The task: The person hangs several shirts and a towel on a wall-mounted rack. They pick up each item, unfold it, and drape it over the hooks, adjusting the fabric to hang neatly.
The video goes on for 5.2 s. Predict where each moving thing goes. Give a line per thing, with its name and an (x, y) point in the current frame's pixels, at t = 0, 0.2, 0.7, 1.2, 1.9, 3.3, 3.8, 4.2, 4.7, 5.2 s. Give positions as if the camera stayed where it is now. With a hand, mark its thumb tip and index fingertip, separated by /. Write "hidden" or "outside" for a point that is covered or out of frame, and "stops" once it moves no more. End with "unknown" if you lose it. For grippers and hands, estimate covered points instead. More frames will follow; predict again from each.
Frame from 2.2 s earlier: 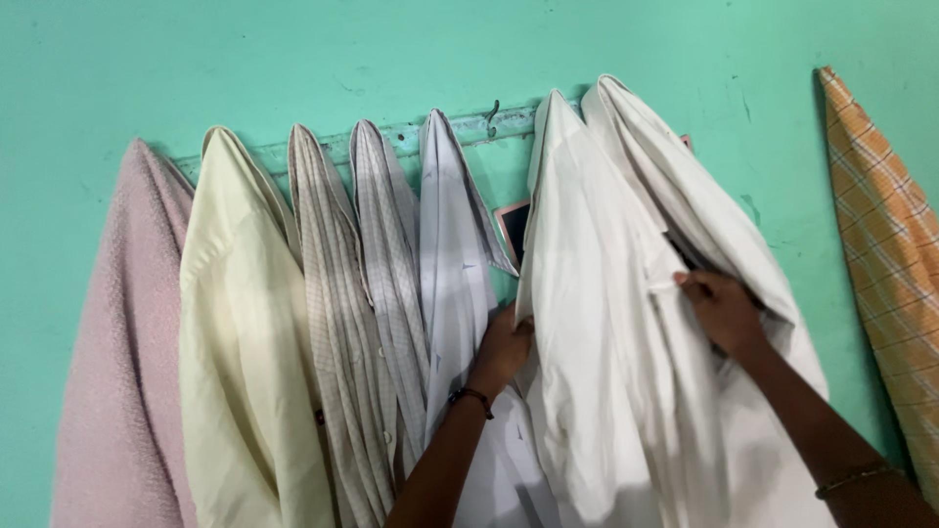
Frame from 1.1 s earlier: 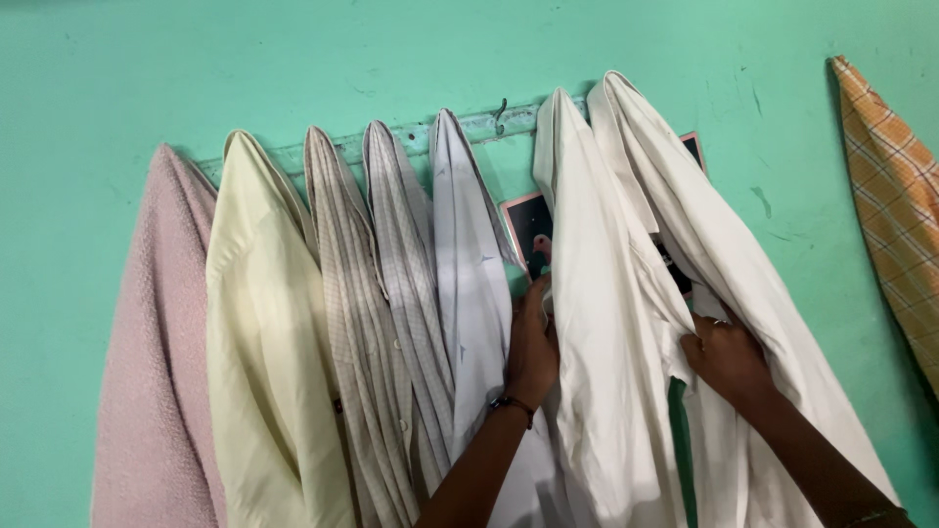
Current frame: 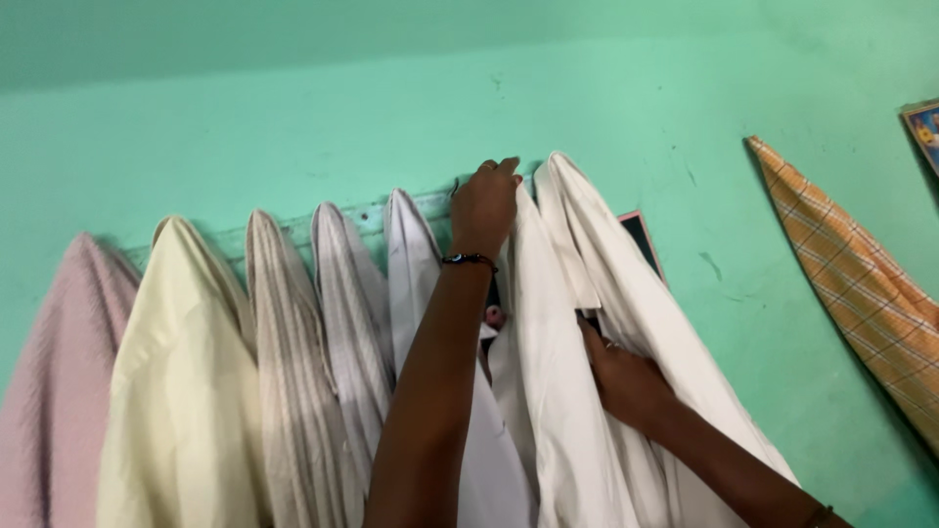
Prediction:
white long-sleeved shirt: (565, 418) (563, 412) (573, 406) (575, 409) (600, 442) outside (642, 508) (651, 517) outside outside
left hand: (515, 179)/(510, 167) (501, 165)/(506, 171) (509, 195)/(512, 165) (497, 196)/(502, 196) (557, 368)/(534, 341) outside outside outside outside outside
right hand: (591, 371)/(584, 316) (590, 371)/(588, 321) (591, 345)/(603, 311) (597, 334)/(605, 292) (610, 410)/(607, 370) outside outside outside outside outside

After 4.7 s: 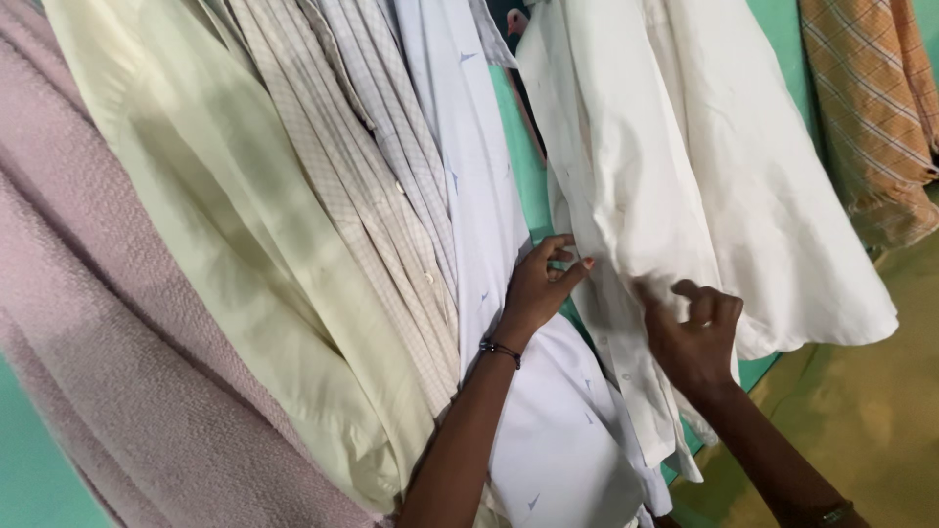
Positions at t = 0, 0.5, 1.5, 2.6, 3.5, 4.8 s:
white long-sleeved shirt: (631, 183) (632, 180) (686, 194) (672, 182) (579, 191) (602, 192)
left hand: (589, 266)/(574, 245) (587, 263)/(579, 264) (585, 236)/(568, 231) (645, 295)/(614, 215) (528, 303)/(527, 274) (578, 306)/(578, 296)
right hand: (662, 312)/(643, 284) (655, 307)/(681, 266) (758, 270)/(757, 275) (662, 318)/(708, 309) (631, 287)/(649, 275) (634, 289)/(688, 244)

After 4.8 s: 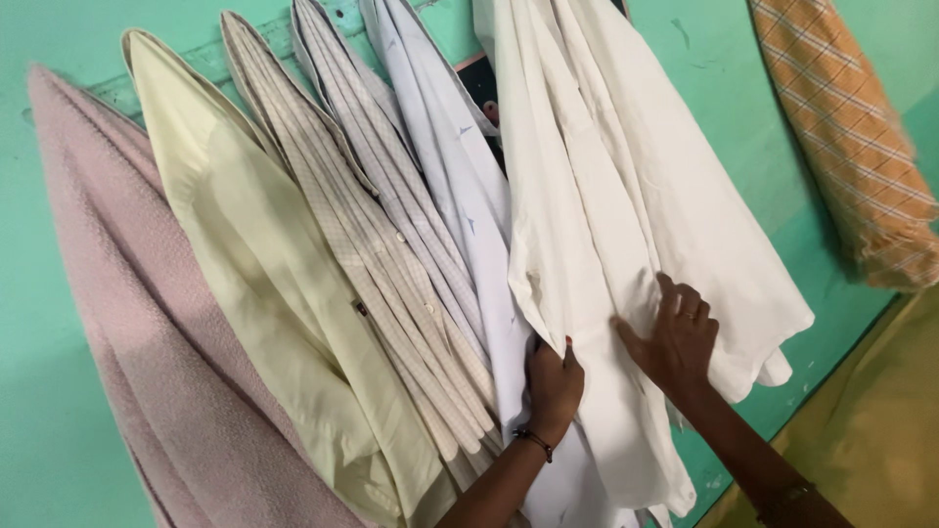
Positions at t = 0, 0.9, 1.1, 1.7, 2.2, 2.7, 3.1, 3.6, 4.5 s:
white long-sleeved shirt: (580, 242) (580, 248) (558, 259) (544, 260) (574, 243) (597, 220) (616, 201) (571, 213) (564, 198)
white long-sleeved shirt: (697, 198) (697, 198) (697, 198) (697, 198) (697, 198) (697, 198) (697, 198) (697, 198) (696, 168)
left hand: (570, 342)/(571, 334) (587, 334)/(576, 338) (544, 348)/(538, 345) (529, 359)/(527, 364) (563, 354)/(561, 357) (639, 363)/(614, 325) (680, 406)/(671, 367) (595, 354)/(611, 324) (605, 310)/(600, 312)
right hand: (624, 324)/(663, 279) (611, 405)/(601, 378) (640, 319)/(662, 290) (600, 320)/(626, 288) (660, 328)/(670, 326) (650, 349)/(656, 334) (675, 297)/(703, 263) (601, 340)/(596, 317) (680, 281)/(691, 280)

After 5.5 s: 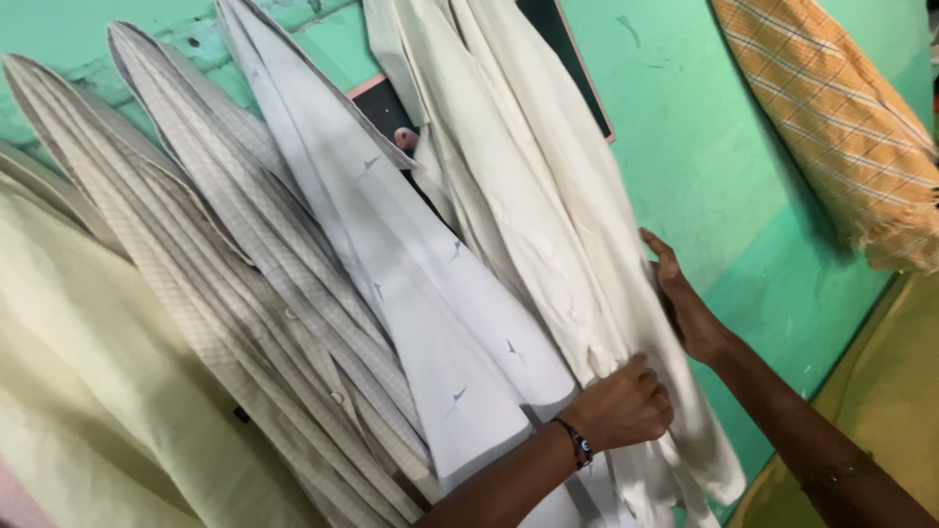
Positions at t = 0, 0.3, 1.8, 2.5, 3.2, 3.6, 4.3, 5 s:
white long-sleeved shirt: (543, 242) (546, 253) (566, 235) (550, 202) (572, 216) (544, 197) (553, 198) (560, 212)
white long-sleeved shirt: (602, 213) (606, 219) (637, 204) (618, 163) stops
left hand: (650, 407)/(641, 407) (666, 425)/(652, 424) (684, 413)/(690, 411) (405, 155)/(407, 125) (447, 118)/(443, 102) (445, 58)/(426, 15) (445, 76)/(430, 90) (190, 58)/outside
right hand: (669, 263)/(644, 239) (602, 300)/(643, 245) (652, 307)/(666, 217) (502, 134)/(496, 98) (506, 116)/(495, 95) (502, 108)/(502, 22) (501, 126)/(464, 81) (515, 150)/(489, 95)

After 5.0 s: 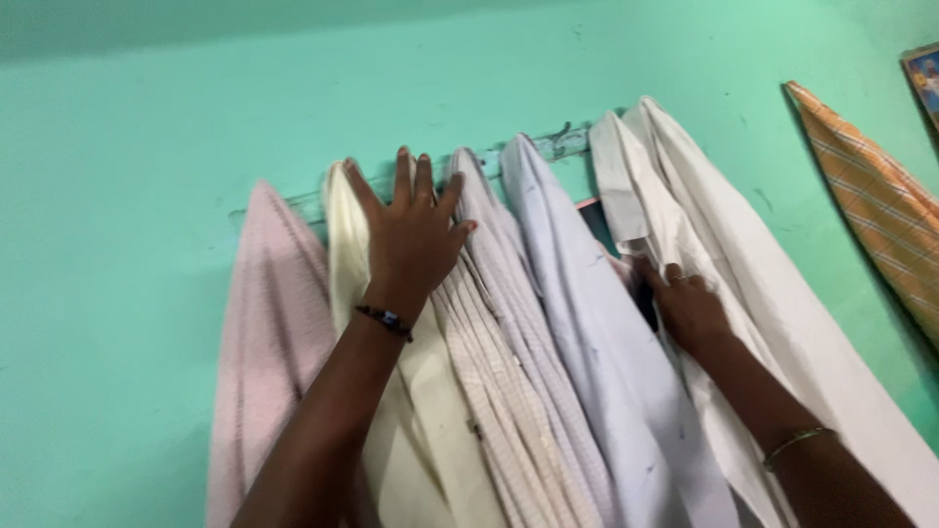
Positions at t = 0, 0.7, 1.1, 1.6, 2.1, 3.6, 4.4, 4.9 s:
left hand: (475, 224)/(454, 181) (475, 290)/(459, 259) (487, 294)/(474, 250) (510, 318)/(478, 267) (515, 334)/(481, 283) outside outside outside
right hand: (664, 299)/(641, 256) (445, 271)/(427, 237) (421, 264)/(430, 237) (436, 278)/(452, 269) (436, 299)/(449, 288) outside outside outside

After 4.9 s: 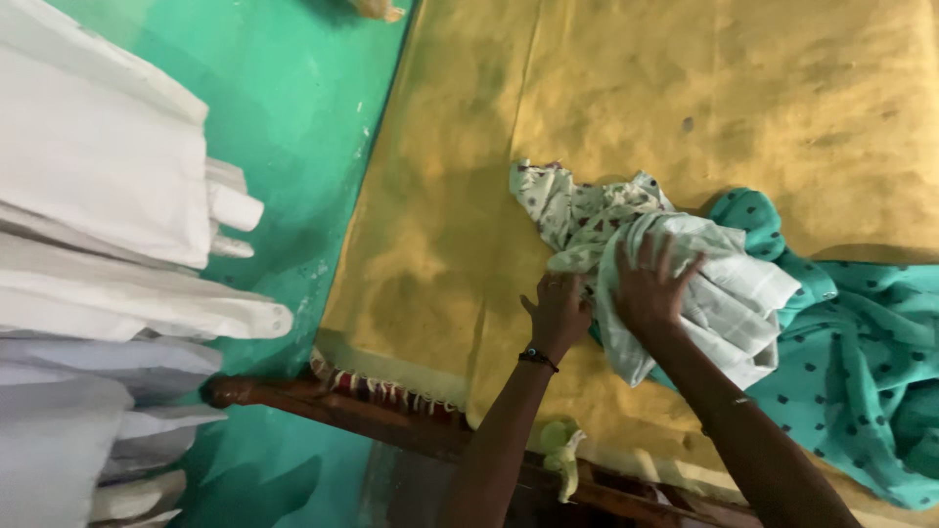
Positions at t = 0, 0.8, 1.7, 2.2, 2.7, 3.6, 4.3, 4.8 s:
pale plaid shirt: (701, 301) (664, 302) (531, 423) outside outside hidden hidden hidden
left hand: (586, 302)/(579, 279) (611, 311)/(604, 296) (530, 350)/(547, 331) (470, 264)/(494, 211) (235, 308)/(294, 180) unknown
right hand: (613, 286)/(623, 240) (673, 274)/(669, 277) (570, 289)/(582, 269) (540, 282)/(538, 270) outside unknown

